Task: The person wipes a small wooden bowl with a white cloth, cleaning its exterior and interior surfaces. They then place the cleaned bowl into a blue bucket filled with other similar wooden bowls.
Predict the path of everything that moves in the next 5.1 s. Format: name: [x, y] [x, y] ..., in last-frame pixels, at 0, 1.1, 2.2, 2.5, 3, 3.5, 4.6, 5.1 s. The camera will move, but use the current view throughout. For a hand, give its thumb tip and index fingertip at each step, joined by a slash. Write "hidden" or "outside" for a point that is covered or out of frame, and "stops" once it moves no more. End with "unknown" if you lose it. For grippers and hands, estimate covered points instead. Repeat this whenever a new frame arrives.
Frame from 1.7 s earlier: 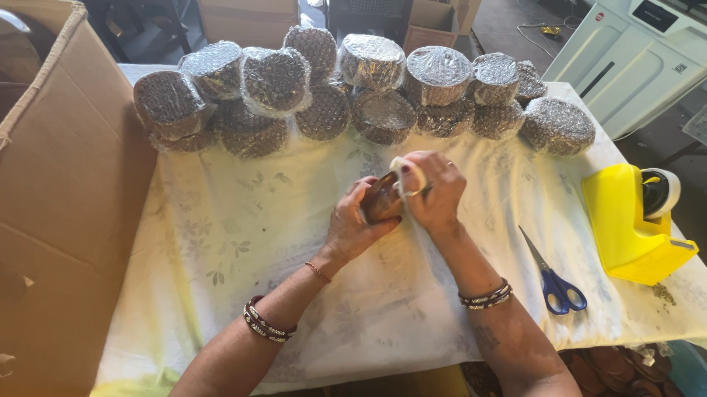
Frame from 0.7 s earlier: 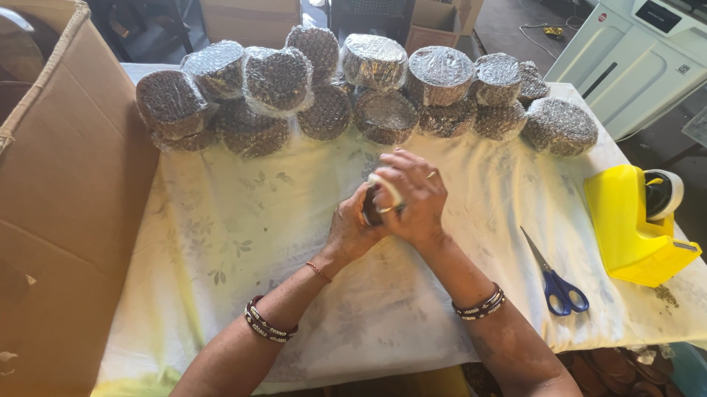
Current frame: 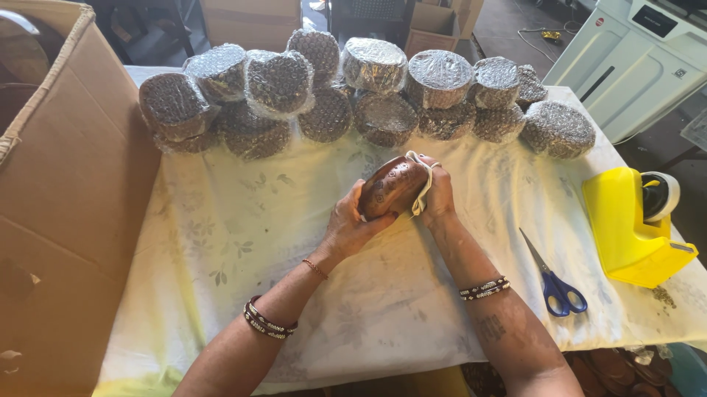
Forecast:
small wooden bowl: [392, 187] [352, 191] [346, 186] [358, 200] [359, 199] [356, 197] [360, 195] [346, 189]
small white cloth: [421, 181] [375, 200] [397, 158] [365, 203] [373, 199] [364, 198] [382, 175] [375, 185]
left hand: [395, 217]/[379, 189] [332, 176]/[355, 169] [323, 171]/[340, 164] [336, 174]/[363, 170] [346, 178]/[358, 155] [341, 177]/[356, 153] [352, 188]/[351, 149] [321, 172]/[340, 159]
right hand: [424, 157]/[413, 157] [379, 184]/[380, 188] [392, 174]/[407, 152] [365, 204]/[360, 188] [377, 201]/[371, 179] [366, 193]/[360, 184] [379, 177]/[383, 164] [381, 192]/[376, 181]

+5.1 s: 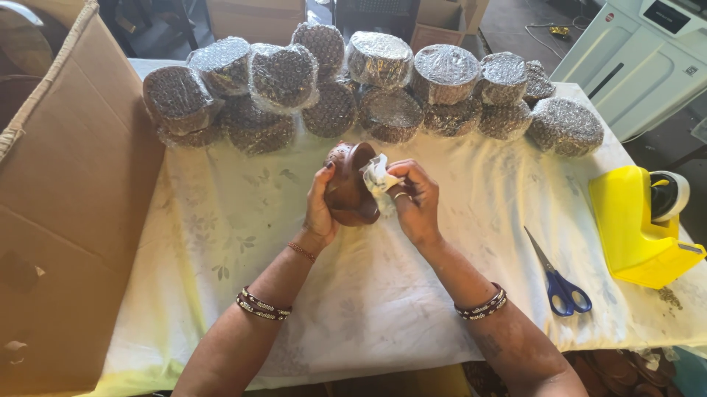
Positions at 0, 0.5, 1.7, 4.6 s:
small wooden bowl: [351, 184] [336, 174] [353, 168] [360, 166]
small white cloth: [380, 181] [349, 199] [363, 188] [380, 173]
left hand: [326, 167]/[346, 155] [308, 152]/[342, 153] [330, 160]/[345, 155] unknown
right hand: [386, 188]/[382, 177] [351, 217]/[346, 190] [353, 204]/[360, 183] [367, 185]/[373, 173]

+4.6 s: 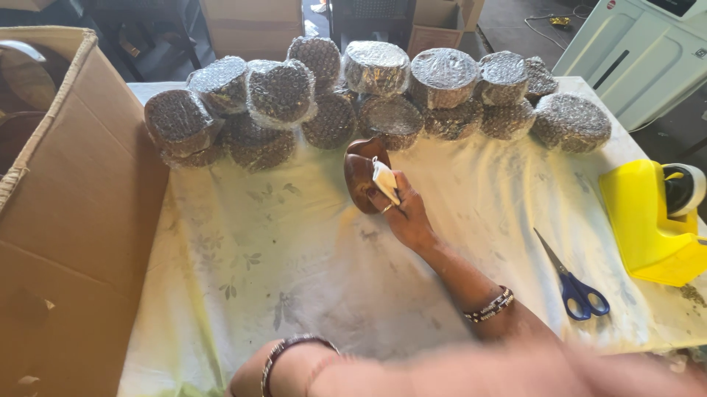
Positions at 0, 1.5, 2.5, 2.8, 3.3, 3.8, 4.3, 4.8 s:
small wooden bowl: [365, 175] [371, 201] [367, 190] [369, 192] [374, 193] [377, 194] [368, 186] [361, 185]
small white cloth: [386, 181] [378, 195] [377, 200] [381, 199] [389, 192] [397, 174] [407, 153] [395, 192]
right hand: [373, 194]/[378, 181] [382, 199]/[372, 182] [383, 204]/[369, 193] [385, 202]/[375, 189] [390, 199]/[382, 185] [391, 191]/[385, 173] [409, 167]/[409, 156] [396, 187]/[396, 178]

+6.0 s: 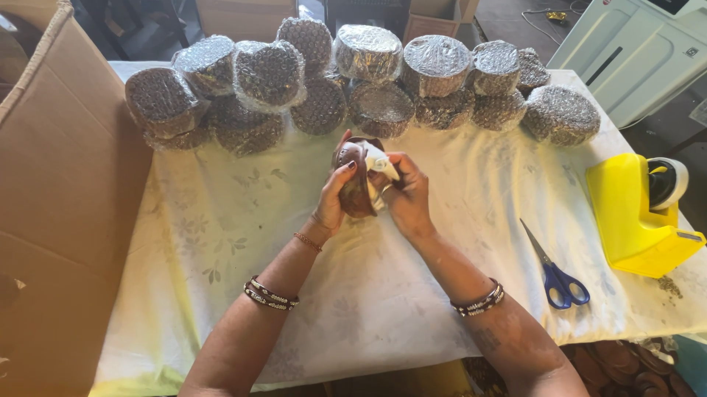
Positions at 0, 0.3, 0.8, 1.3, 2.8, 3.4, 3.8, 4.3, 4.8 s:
small white cloth: [379, 169] [359, 187] [366, 175] [381, 178] [365, 195] [376, 187] [383, 173] [379, 167] [380, 177]
left hand: [346, 163]/[346, 133] [328, 154]/[347, 143] [347, 166]/[354, 136] [359, 176]/[366, 136] [338, 158]/[351, 135] [356, 165]/[363, 133] [365, 173]/[367, 134] [360, 170]/[362, 133] [353, 165]/[359, 138]
right hand: [374, 173]/[375, 163] [365, 196]/[356, 186] [369, 187]/[368, 176] [379, 185]/[370, 163] [374, 203]/[355, 190] [374, 203]/[352, 181] [380, 179]/[375, 163] [382, 185]/[370, 165] [380, 191]/[364, 169]

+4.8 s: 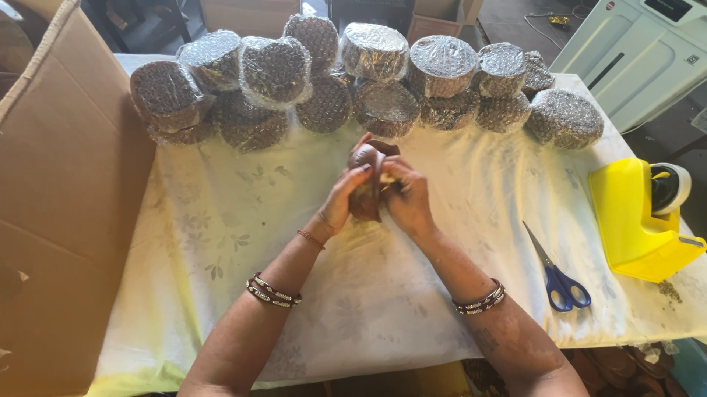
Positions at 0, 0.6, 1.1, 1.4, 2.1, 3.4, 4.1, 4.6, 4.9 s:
small wooden bowl: [369, 181] [373, 182] [370, 180] [369, 179] [371, 182] [392, 187] [402, 196] stops
small white cloth: [387, 178] [394, 172] [390, 176] [382, 186] [388, 183] [422, 153] [434, 167] [440, 172] [445, 172]
left hand: [361, 164]/[366, 138] [370, 172]/[369, 135] [364, 169]/[367, 135] [363, 167]/[364, 135] [372, 174]/[373, 136] [359, 169]/[368, 151] [386, 194]/[377, 159] [379, 192]/[372, 160] [375, 191]/[369, 163]
right hand: [386, 191]/[371, 169] [391, 184]/[377, 165] [391, 186]/[373, 166] [387, 198]/[366, 177] [387, 187]/[380, 166] [435, 158]/[431, 144] [447, 183]/[438, 167] [442, 216]/[459, 179] [632, 297]/[619, 274]

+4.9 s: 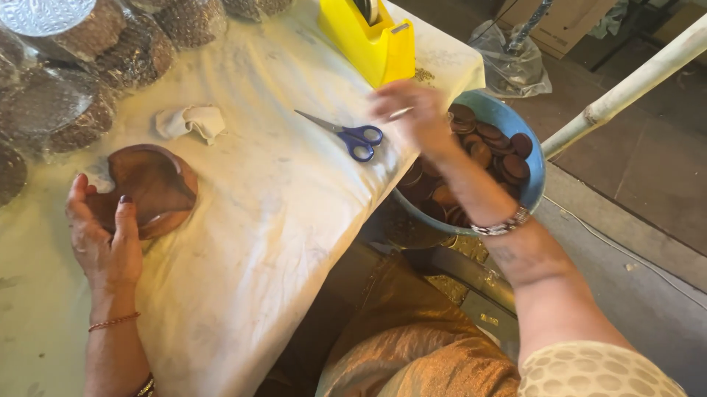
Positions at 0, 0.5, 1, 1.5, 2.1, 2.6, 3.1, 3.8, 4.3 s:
stack of round wooden coasters: hidden hidden hidden hidden hidden hidden [460, 199] [485, 162] [395, 114]
left hand: [125, 202]/[84, 180] [126, 202]/[93, 180] [125, 203]/[105, 188] [128, 205]/[114, 188] [129, 204]/[117, 187] [125, 203]/[115, 188] [129, 205]/[120, 189] [130, 202]/[119, 191] [105, 209]/[89, 194]
right hand: [399, 113]/[378, 103] [446, 199]/[453, 188] [423, 201]/[443, 175] [418, 197]/[432, 175] [428, 200]/[434, 174] [466, 203]/[449, 179] [458, 215]/[438, 196] [490, 164]/[487, 151] [423, 125]/[415, 81]

